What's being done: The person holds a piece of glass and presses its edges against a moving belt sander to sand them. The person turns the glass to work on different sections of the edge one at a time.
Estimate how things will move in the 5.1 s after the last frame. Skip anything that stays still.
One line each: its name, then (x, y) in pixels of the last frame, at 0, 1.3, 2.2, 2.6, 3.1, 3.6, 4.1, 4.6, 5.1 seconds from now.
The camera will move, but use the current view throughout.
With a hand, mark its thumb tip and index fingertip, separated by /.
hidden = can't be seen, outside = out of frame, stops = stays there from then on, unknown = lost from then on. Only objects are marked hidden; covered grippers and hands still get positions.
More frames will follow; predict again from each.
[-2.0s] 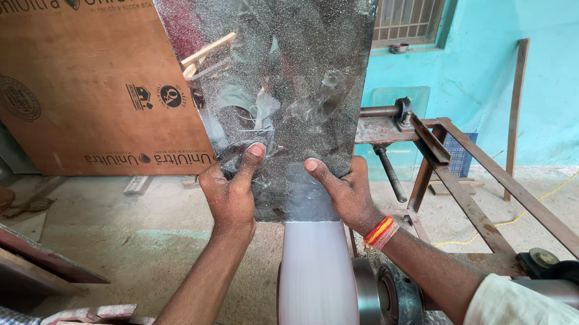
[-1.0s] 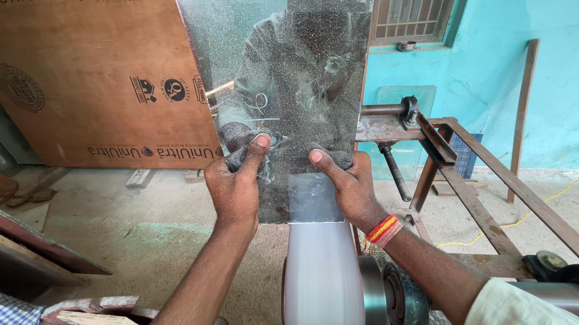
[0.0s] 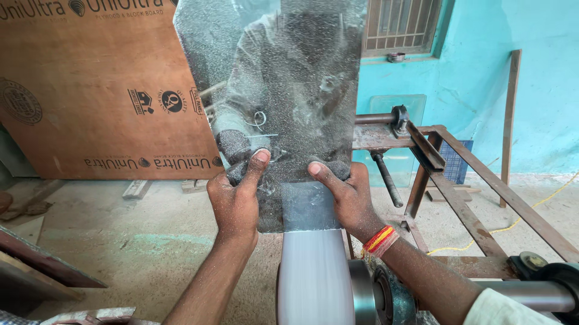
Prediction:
mirror glass piece with clipped corners: (280, 117) (293, 171) (291, 176) (282, 130) (275, 111) (286, 112) (293, 112) (290, 115) (297, 116)
left hand: (265, 154)/(265, 155) (261, 165)/(270, 171) (260, 165)/(268, 174) (255, 134)/(257, 140) (251, 136)/(248, 144) (260, 136)/(252, 145) (267, 140)/(261, 144) (266, 143)/(258, 145) (273, 142)/(262, 148)
right hand: (311, 168)/(311, 178) (341, 199)/(334, 167) (323, 149)/(321, 166) (309, 127)/(303, 141) (302, 139)/(308, 145) (311, 142)/(308, 154) (316, 143)/(314, 155) (315, 144)/(309, 151) (323, 144)/(316, 149)

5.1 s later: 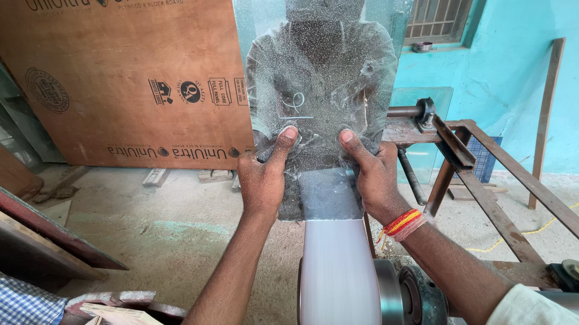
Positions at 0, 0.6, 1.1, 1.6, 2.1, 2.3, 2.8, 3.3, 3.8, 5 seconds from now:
mirror glass piece with clipped corners: (318, 108) (314, 109) (311, 109) (334, 111) (349, 109) (343, 104) (350, 127) (351, 133) (348, 129) (312, 136)
left hand: (294, 134)/(281, 140) (288, 136)/(275, 139) (288, 138)/(275, 141) (307, 138)/(292, 137) (325, 132)/(310, 141) (317, 110)/(307, 146) (337, 137)/(327, 135) (335, 142)/(326, 144) (332, 143)/(324, 148) (296, 149)/(287, 151)
right hand: (345, 137)/(336, 143) (339, 137)/(333, 156) (340, 140)/(333, 156) (362, 141)/(355, 150) (376, 138)/(369, 140) (373, 124)/(375, 115) (370, 133)/(377, 128) (374, 138)/(374, 141) (372, 138)/(377, 151) (340, 144)/(333, 145)

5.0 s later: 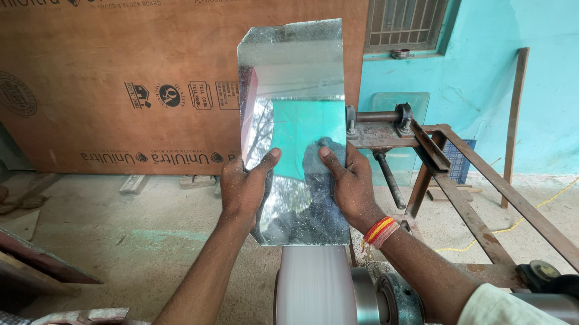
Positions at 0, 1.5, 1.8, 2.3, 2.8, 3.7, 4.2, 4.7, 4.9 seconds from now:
mirror glass piece with clipped corners: (295, 140) (322, 145) (314, 137) (291, 135) (295, 151) (323, 147) (316, 129) (291, 132) (284, 133)
left hand: (278, 154)/(270, 156) (307, 154)/(295, 165) (296, 150)/(287, 150) (274, 152)/(266, 156) (280, 157)/(268, 162) (307, 157)/(295, 161) (299, 146)/(291, 153) (274, 149)/(261, 159) (266, 150)/(262, 156)
right hand: (323, 148)/(316, 149) (352, 149)/(345, 160) (343, 146)/(336, 147) (320, 147)/(315, 150) (324, 151)/(319, 150) (352, 148)/(348, 162) (349, 143)/(348, 158) (321, 143)/(317, 151) (315, 146)/(309, 150)

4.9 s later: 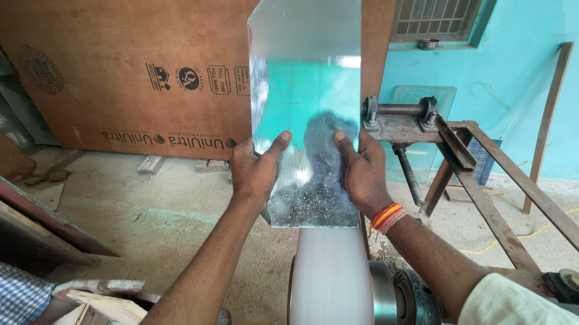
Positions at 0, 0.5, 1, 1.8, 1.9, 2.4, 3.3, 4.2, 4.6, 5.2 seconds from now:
mirror glass piece with clipped corners: (307, 119) (336, 147) (374, 141) (384, 84) (380, 86) (326, 115) (291, 132) (284, 129) (280, 121) (287, 141)
left hand: (289, 135)/(283, 141) (322, 149)/(309, 157) (358, 145)/(341, 151) (359, 96)/(340, 96) (355, 98)/(343, 97) (318, 110)/(319, 124) (290, 132)/(280, 135) (283, 132)/(274, 134) (281, 129)/(272, 131) (286, 141)/(271, 145)
right hand: (338, 134)/(331, 138) (366, 146)/(356, 154) (404, 145)/(398, 159) (381, 96)/(427, 84) (392, 96)/(435, 87) (357, 123)/(375, 122) (308, 135)/(343, 134) (303, 133)/(339, 137) (302, 133)/(340, 130) (306, 138)/(340, 146)

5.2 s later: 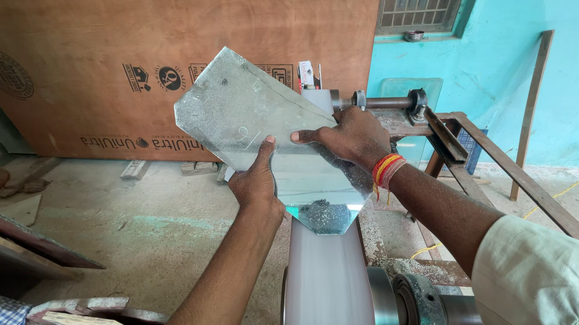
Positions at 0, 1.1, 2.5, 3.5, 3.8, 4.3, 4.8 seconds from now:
mirror glass piece with clipped corners: (274, 142) (288, 119) (280, 170) (260, 176) (264, 175) (268, 178) (282, 180)
left hand: (273, 141)/(258, 146) (157, 151)/(187, 158) (210, 109)/(197, 118) (187, 118)/(170, 135) (191, 120)/(173, 135) (200, 124)/(182, 138) (221, 135)/(200, 141)
right hand: (294, 138)/(331, 144) (312, 119)/(357, 94) (317, 131)/(364, 143) (290, 132)/(340, 146) (292, 131)/(338, 144) (301, 136)/(343, 150) (316, 136)/(359, 154)

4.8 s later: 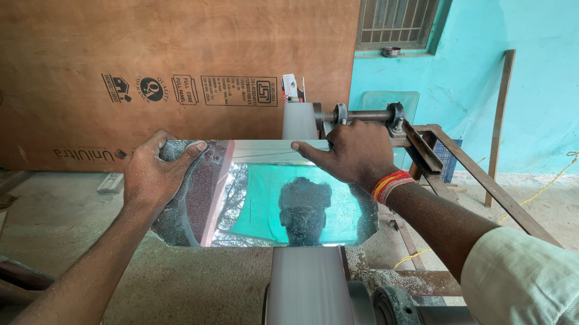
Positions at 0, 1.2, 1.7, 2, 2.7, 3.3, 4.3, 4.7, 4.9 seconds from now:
mirror glass piece with clipped corners: (266, 192) (329, 194) (352, 196) (363, 195) (366, 188) (338, 186) (260, 193) (239, 196) (229, 198)
left hand: (202, 148)/(181, 153) (265, 153)/(239, 152) (288, 154)/(260, 150) (299, 153)/(271, 147) (299, 146)/(270, 144) (269, 146)/(239, 141) (178, 157)/(150, 153) (156, 159)/(130, 157) (147, 161)/(122, 159)
right hand: (300, 148)/(342, 165) (365, 152)/(404, 167) (385, 153)/(420, 164) (396, 152)/(430, 162) (403, 147)/(430, 142) (375, 145)/(414, 149) (290, 154)/(328, 146) (270, 151)/(321, 155) (260, 151)/(311, 154)

